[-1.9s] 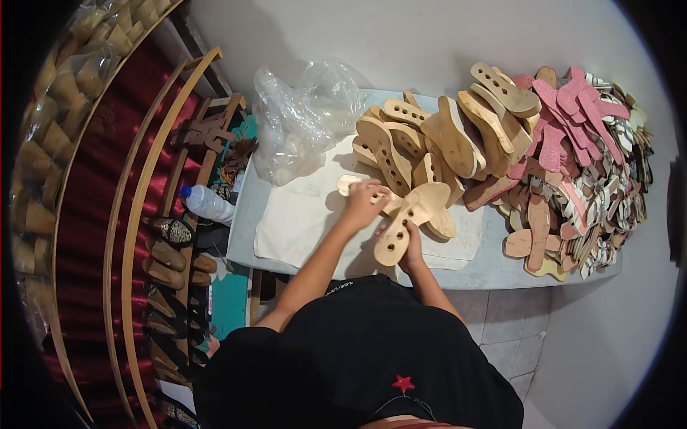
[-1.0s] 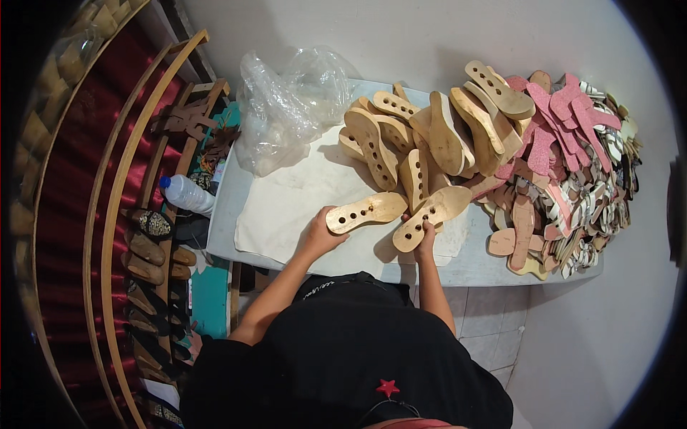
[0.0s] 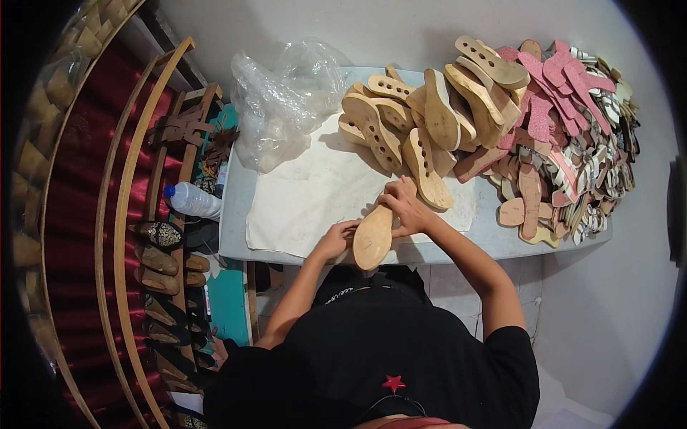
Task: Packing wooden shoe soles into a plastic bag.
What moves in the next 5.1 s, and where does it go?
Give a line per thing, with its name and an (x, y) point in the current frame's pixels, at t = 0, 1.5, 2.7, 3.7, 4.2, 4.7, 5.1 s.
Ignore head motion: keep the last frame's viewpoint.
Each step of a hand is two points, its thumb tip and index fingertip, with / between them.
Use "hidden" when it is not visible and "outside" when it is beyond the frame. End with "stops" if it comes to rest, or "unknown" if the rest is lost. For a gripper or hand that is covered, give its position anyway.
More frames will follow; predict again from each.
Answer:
wooden shoe sole: (379, 225) (374, 219) (374, 219) (374, 219) (382, 227) (386, 241) (376, 234)
wooden shoe sole: (372, 223) (379, 207) (379, 207) (379, 207) (387, 205) (383, 210) (356, 197)
clear plastic bag: (266, 116) (273, 135) (295, 176) (279, 186) stops
left hand: (359, 238)/(364, 223) (250, 195)/(256, 193) (258, 159)/(263, 161) (283, 161)/(284, 153) (390, 219)/(381, 216) (390, 233)/(375, 221) (372, 228)/(354, 209)
right hand: (386, 234)/(383, 200) (312, 146)/(321, 140) (316, 149)/(323, 139) (409, 195)/(410, 190) (398, 210)/(393, 217) (390, 218)/(376, 223) (381, 205)/(364, 202)

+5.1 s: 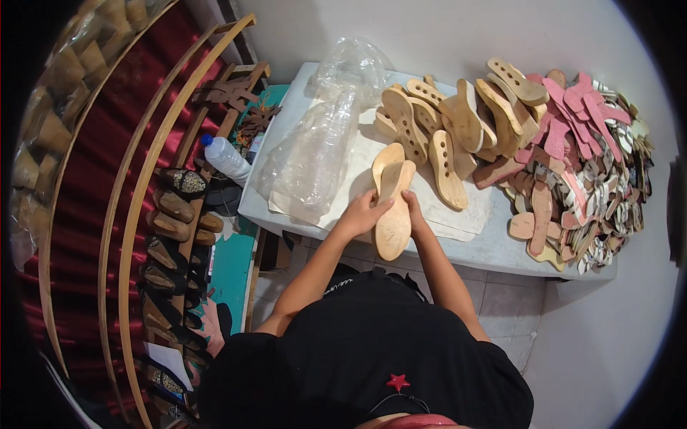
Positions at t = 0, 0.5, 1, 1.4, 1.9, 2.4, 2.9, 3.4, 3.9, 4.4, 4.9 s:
wooden shoe sole: (395, 212) (373, 190) (350, 178) (344, 154) (335, 156) (340, 152) (327, 164) (318, 162) stops
wooden shoe sole: (382, 180) (345, 179) (325, 155) (335, 144) (334, 143) (341, 143) (326, 153) (321, 152) hidden hidden hidden
clear plastic bag: (311, 157) (304, 149) (304, 148) (312, 142) (332, 158) (357, 173) (349, 178) (340, 174) stops
left hand: (392, 206)/(378, 190) (321, 175)/(313, 148) (318, 177)/(327, 161) (319, 181)/(333, 170) (300, 162)/(299, 145) (293, 174)/(294, 181) (308, 160)/(310, 167) (310, 165)/(318, 173) (315, 169)/(300, 150) (330, 162)/(332, 136) (335, 169)/(333, 133)
right hand: (403, 191)/(387, 188) (372, 171)/(358, 183) (341, 154)/(325, 166) (336, 136)/(319, 146) (348, 138)/(331, 142) (357, 135)/(340, 136) (333, 149)/(323, 153) (329, 145)/(317, 150) (374, 185)/(391, 179) (376, 195)/(381, 200) (369, 158)/(372, 157)

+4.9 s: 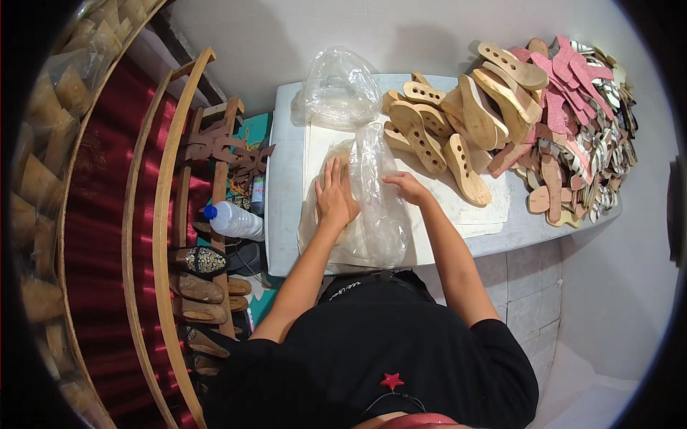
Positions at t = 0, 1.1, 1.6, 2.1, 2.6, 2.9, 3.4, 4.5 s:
clear plastic bag: (363, 199) (364, 200) (376, 204) (373, 202) (381, 199) (372, 203) (367, 204) (378, 205)
left hand: (357, 199)/(344, 163) (369, 201)/(347, 163) (365, 209)/(356, 167) (363, 208)/(350, 166) (364, 206)/(349, 166) (348, 190)/(334, 166) (314, 249)/(297, 240) (342, 194)/(320, 171)
right hand: (386, 178)/(386, 174) (383, 147)/(366, 113) (442, 156)/(442, 149) (390, 224)/(376, 182) (443, 236)/(447, 233) (444, 231)/(451, 224) (400, 236)/(387, 253) (470, 217)/(470, 218)

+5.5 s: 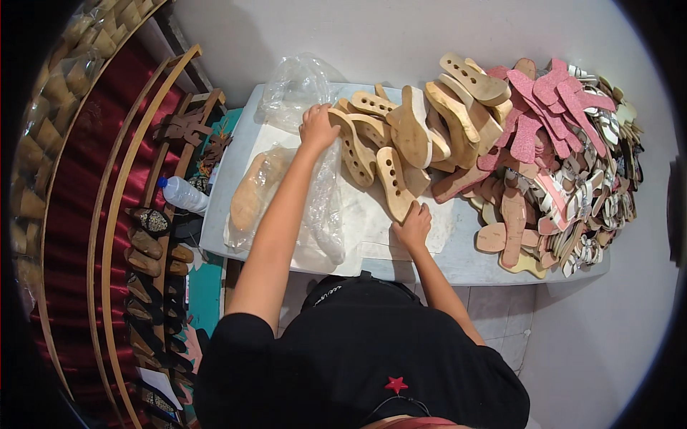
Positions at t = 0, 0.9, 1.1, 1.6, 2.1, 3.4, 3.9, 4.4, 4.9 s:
clear plastic bag: (292, 206) (292, 206) (292, 206) (292, 206) (292, 206) (292, 206) (285, 207) (272, 203) (270, 196)
wooden shoe sole: (396, 186) (432, 228) (430, 214) (423, 197) (421, 206) (427, 241) (378, 226) (343, 221) (326, 195)
wooden shoe sole: (353, 148) (381, 155) (377, 184) (366, 191) (366, 193) (393, 214) (349, 223) (313, 201) (314, 190)
left hand: (336, 128)/(328, 108) (348, 117)/(339, 109) (358, 156)/(356, 149) (349, 163)/(351, 162) (353, 164)/(358, 165) (384, 170)/(378, 167) (333, 228)/(307, 202) (321, 225)/(319, 204) (317, 230)/(320, 211)
right hand: (398, 223)/(416, 201) (490, 223)/(472, 226) (486, 210)/(465, 209) (476, 210)/(453, 217) (477, 216)/(453, 224) (424, 213)/(398, 206) (367, 192)/(348, 210) (334, 182)/(315, 195) (326, 161)/(308, 170)

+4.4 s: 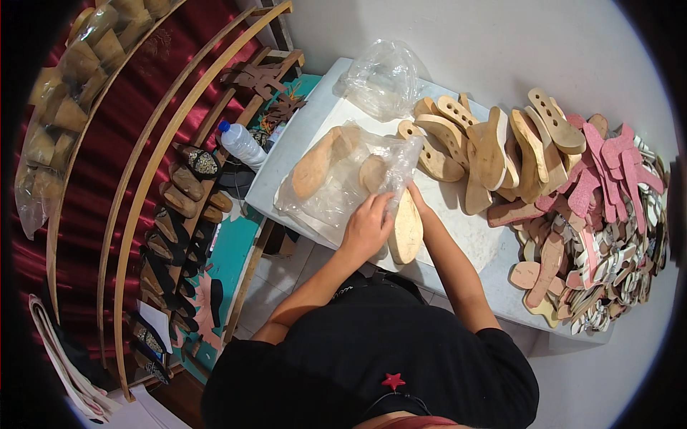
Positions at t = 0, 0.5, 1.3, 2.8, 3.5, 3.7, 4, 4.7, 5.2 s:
wooden shoe sole: (404, 217) (391, 185) (342, 176) (351, 174) (342, 173) stops
wooden shoe sole: (377, 188) (380, 178) (348, 168) hidden (340, 161) (338, 160) (355, 163) stops
left hand: (387, 215)/(391, 195) (383, 220)/(391, 201) (398, 206)/(404, 187) (354, 171)/(349, 148) (329, 153)/(324, 140) (331, 157)/(325, 140) (343, 155)/(330, 136) (452, 213)/(454, 196) (452, 193)/(438, 187)
right hand: (403, 176)/(381, 182) (400, 153)/(379, 156) (367, 153)/(346, 152) (359, 155)/(360, 155) (348, 173)/(351, 172) (348, 176)/(351, 178) (363, 180)/(365, 179) (472, 178)/(498, 154) (478, 174)/(505, 151)

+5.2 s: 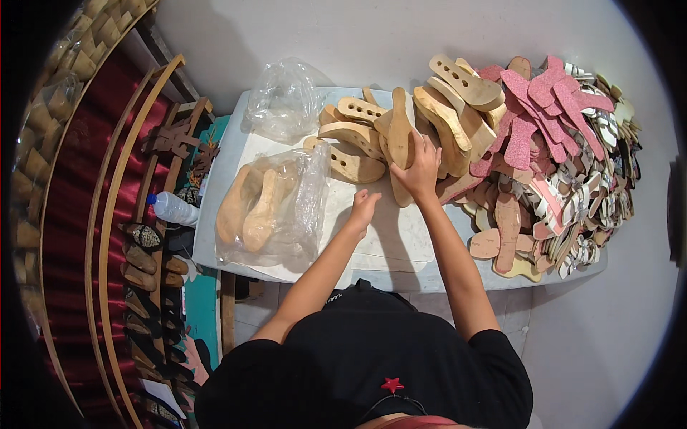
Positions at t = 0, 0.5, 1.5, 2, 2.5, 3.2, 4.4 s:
wooden wedge shoe sole: (403, 131) (402, 167) (423, 185) (431, 194) (471, 173) (418, 191) (388, 185)
wooden shoe sole: (345, 161) (342, 162) (344, 157) (346, 165) (376, 163) (377, 225) (370, 234)
left hand: (377, 192)/(365, 190) (356, 172)/(355, 173) (352, 153)/(342, 160) (352, 171)/(348, 174) (352, 181)/(355, 165) (359, 210)/(371, 203) (370, 228)/(363, 207)
right hand: (395, 165)/(415, 132) (398, 210)/(425, 173) (442, 221)/(442, 198) (459, 234)/(455, 207) (503, 213)/(498, 193) (464, 148)/(447, 146) (408, 187)/(382, 186)

